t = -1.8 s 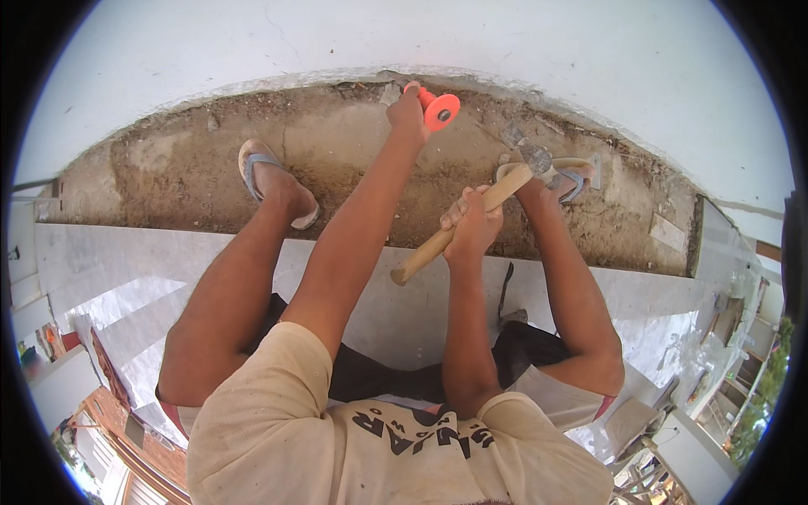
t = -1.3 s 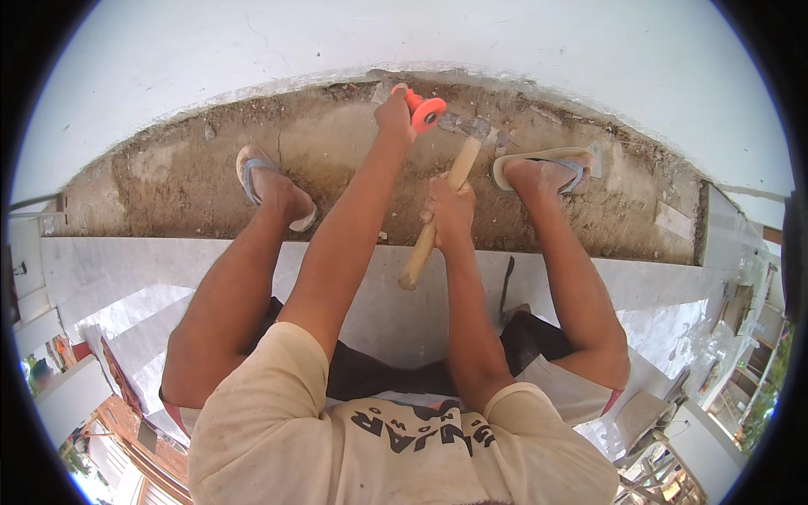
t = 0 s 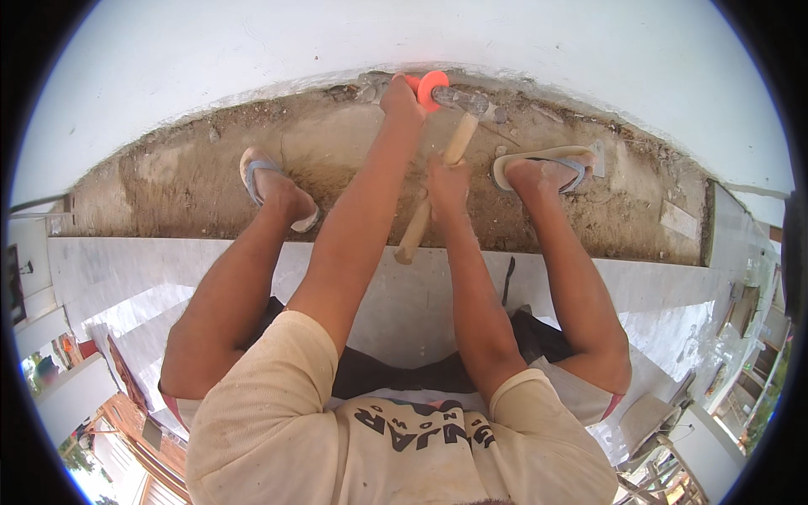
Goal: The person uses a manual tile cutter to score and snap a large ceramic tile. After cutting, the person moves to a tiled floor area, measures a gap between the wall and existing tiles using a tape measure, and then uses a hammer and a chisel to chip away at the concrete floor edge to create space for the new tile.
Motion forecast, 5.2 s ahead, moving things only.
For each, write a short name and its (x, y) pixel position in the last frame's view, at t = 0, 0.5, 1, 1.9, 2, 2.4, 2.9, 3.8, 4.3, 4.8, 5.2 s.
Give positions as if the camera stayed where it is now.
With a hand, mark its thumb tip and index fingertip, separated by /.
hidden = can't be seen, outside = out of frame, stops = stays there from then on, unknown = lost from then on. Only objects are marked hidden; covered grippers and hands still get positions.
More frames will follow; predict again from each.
chisel with orange grip and hand guard: (424, 88) (415, 106) (411, 110) (416, 86) (404, 91) (410, 106) (403, 110) (409, 97) (411, 94) (408, 96) (404, 99)
hammer with wooden handle: (448, 158) (495, 186) (435, 185) (435, 160) (452, 165) (494, 185) (439, 183) (443, 165) (460, 164) (475, 172) (463, 172)
left hand: (403, 76)/(414, 77) (394, 87)/(400, 89) (392, 83)/(397, 86) (397, 75)/(403, 76) (379, 81)/(386, 84) (387, 86)/(395, 87) (384, 91)/(393, 92) (391, 85)/(398, 86) (392, 83)/(402, 84) (384, 81)/(391, 84) (388, 84)/(394, 86)
right hand: (435, 159)/(440, 159) (481, 170)/(491, 172) (417, 178)/(426, 181) (421, 163)/(427, 162) (434, 165)/(442, 164) (480, 174)/(489, 176) (423, 183)/(428, 184) (426, 166)/(433, 165) (443, 161)/(450, 163) (460, 162)/(464, 161) (447, 164)/(452, 162)

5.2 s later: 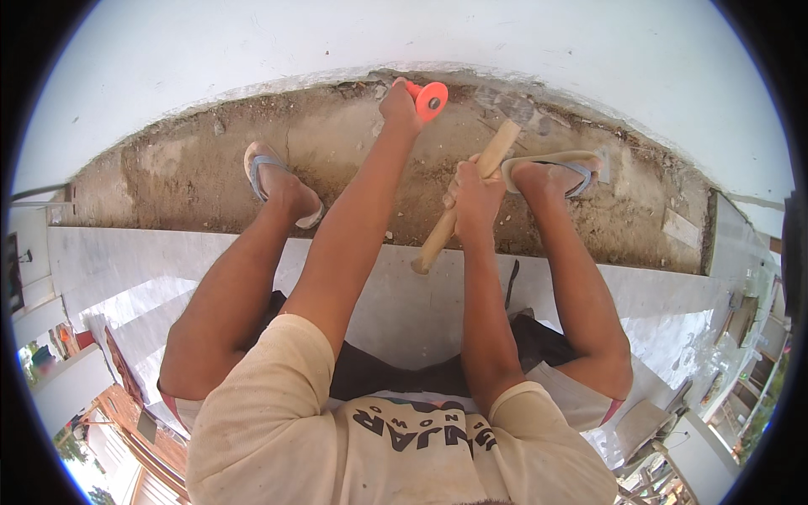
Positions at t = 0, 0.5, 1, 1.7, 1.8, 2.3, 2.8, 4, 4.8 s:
chisel with orange grip and hand guard: (423, 97) (426, 96) (387, 125) (356, 117) (359, 116) (362, 115) (361, 114) (356, 114) (353, 102)
hammer with wooden handle: (480, 174) (496, 176) (473, 177) (360, 237) (371, 242) (377, 240) (370, 210) (345, 221) (379, 143)
left hand: (408, 81)/(414, 84) (405, 79)/(410, 81) (368, 105)/(380, 104) (343, 95)/(359, 96) (345, 94)/(362, 95) (348, 92)/(366, 93) (348, 91)/(364, 93) (342, 91)/(356, 92) (349, 91)/(361, 93)
right hand: (464, 165)/(469, 164) (477, 164)/(485, 165) (452, 175)/(458, 173) (371, 257)/(369, 217) (382, 228)/(377, 194) (378, 220)/(385, 186) (377, 220)/(383, 188) (357, 238)/(369, 197) (390, 166)/(406, 135)

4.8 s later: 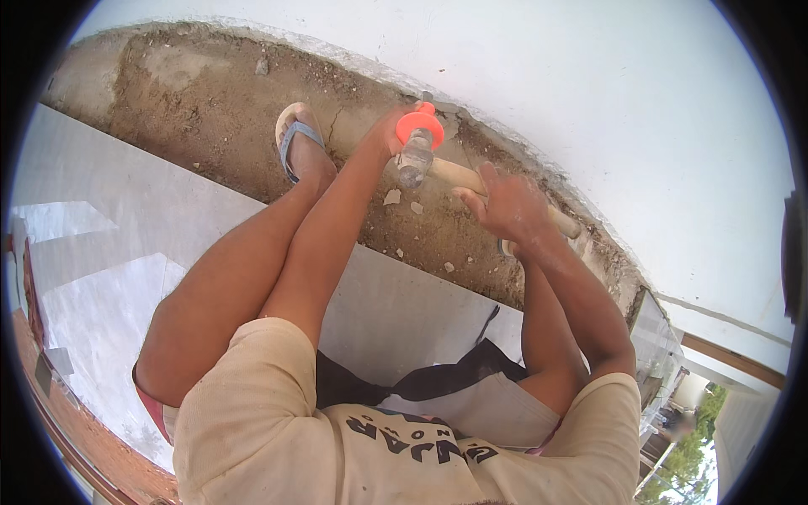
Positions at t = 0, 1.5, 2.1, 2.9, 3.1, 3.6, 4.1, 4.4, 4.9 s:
chisel with orange grip and hand guard: (422, 121) (420, 126) (426, 130) (414, 124) (432, 127) (427, 122) (423, 121) (427, 122) (445, 110)
hammer with wooden handle: (462, 178) (449, 201) (436, 264) (442, 188) (452, 268) (452, 241) (456, 187) (462, 192) (505, 196)
left hand: (425, 110)/(432, 117) (416, 105)/(427, 111) (423, 106)/(431, 110) (418, 104)/(427, 111) (434, 106)/(440, 110) (427, 102)/(436, 107) (425, 100)/(435, 107) (425, 102)/(433, 108) (428, 95)/(435, 96)
right hand: (464, 202)/(486, 184) (452, 223)/(477, 198) (445, 265)/(459, 228) (446, 211)/(472, 191) (451, 249)/(475, 219) (456, 221)/(478, 198) (459, 208)/(481, 187) (463, 207)/(484, 184) (503, 210)/(523, 209)

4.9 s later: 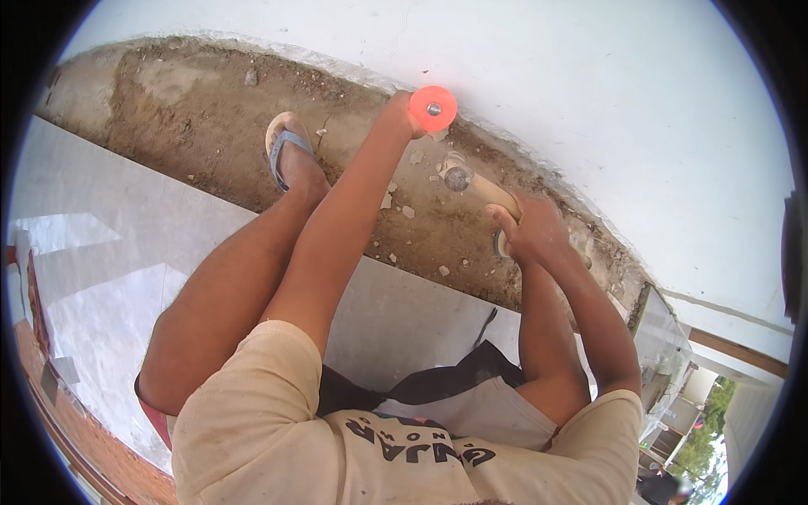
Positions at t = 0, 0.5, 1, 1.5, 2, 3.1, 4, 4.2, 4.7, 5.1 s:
chisel with orange grip and hand guard: (432, 110) (449, 116) (452, 113) (455, 112) (420, 184) (456, 99) (413, 171) stops
hammer with wooden handle: (494, 194) (536, 216) (565, 209) (554, 195) (549, 162) (536, 180) (527, 213) (527, 218) (519, 219) (520, 216)
left hand: (414, 96)/(422, 96) (431, 94)/(437, 97) (429, 96)/(442, 93) (432, 96)/(440, 97) (425, 158)/(422, 169) (434, 92)/(441, 86) (398, 94)/(405, 112) (400, 93)/(405, 111) (396, 104)/(395, 116) (397, 96)/(396, 108)
right hand: (491, 209)/(513, 207) (539, 235)/(539, 241) (567, 227)/(564, 231) (556, 209)/(558, 221) (553, 179)/(550, 201) (539, 196)/(538, 214) (527, 222)/(531, 234) (525, 227)/(529, 239) stops

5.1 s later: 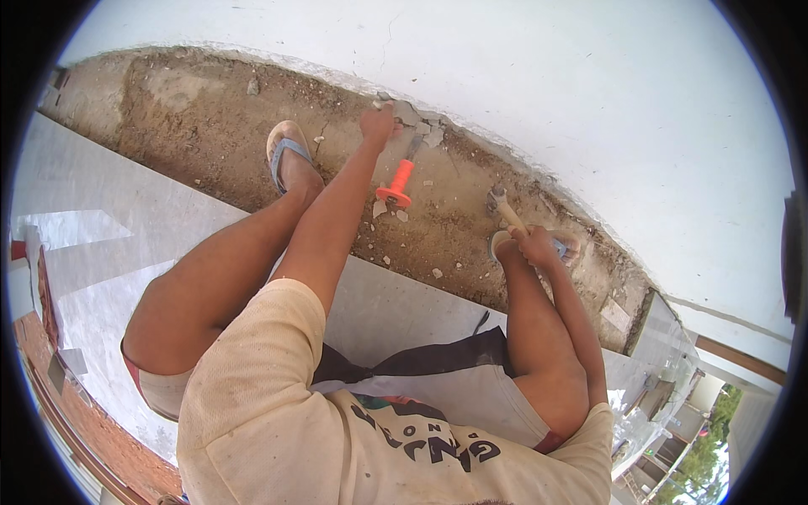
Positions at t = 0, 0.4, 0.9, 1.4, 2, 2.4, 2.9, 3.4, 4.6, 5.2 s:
hammer with wooden handle: (514, 220) (515, 221) (515, 219) (515, 219) (512, 221) (515, 224) (526, 227) (563, 234) (572, 280) (571, 284)
flat gray concrete chunk: (403, 114) (402, 115) (361, 97) (165, 150) (138, 348) (172, 363) (177, 373) stops
left hand: (392, 102)/(392, 114) (385, 106)/(388, 117) (340, 74)/(339, 86) (163, 115)/(161, 125) (135, 312)/(145, 320) (156, 358)/(165, 359) (152, 344)/(157, 358) (151, 281)/(148, 291) (163, 185)/(160, 188) (244, 147)/(234, 141)
right hand: (512, 229)/(520, 242) (513, 229)/(520, 242) (513, 227)/(521, 242) (513, 227)/(523, 243) (514, 229)/(526, 246) (516, 231)/(528, 249) (529, 235)/(541, 241) (562, 239)/(574, 241) (563, 290)/(571, 287) (471, 353)/(491, 344)

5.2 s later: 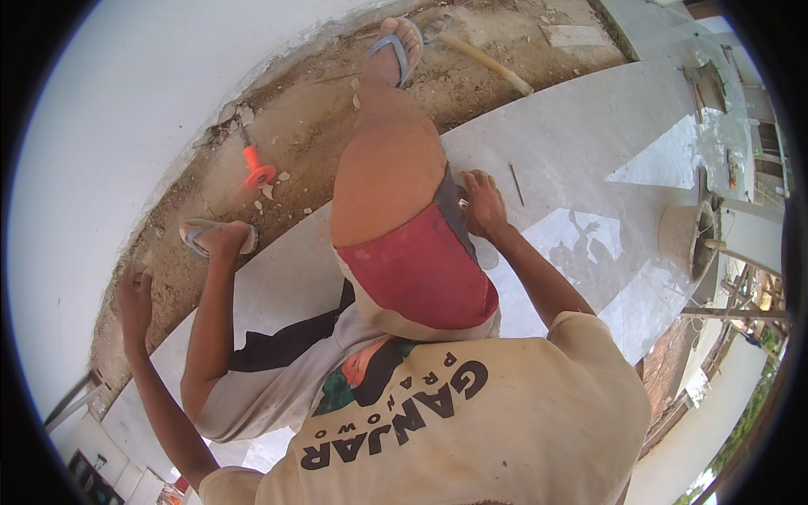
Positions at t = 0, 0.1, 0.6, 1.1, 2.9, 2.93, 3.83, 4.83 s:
dark tape measure with wrist strap: (463, 199) (476, 190) (583, 111) (311, 233) (290, 232) (291, 234) (310, 258) (314, 264)
left hand: (149, 265)/(147, 268) (156, 254)/(152, 252) (260, 210)/(263, 209) (287, 208)/(317, 199) (306, 232)/(286, 231) (307, 234)/(290, 234) (311, 249)/(313, 258) (319, 256)/(291, 252)
right hand: (458, 200)/(471, 175) (457, 209)/(467, 187) (603, 91)/(583, 78) (313, 252)/(296, 210) (277, 204)/(274, 194) (270, 194)/(267, 185) (274, 194)/(278, 195) (257, 159)/(266, 156)

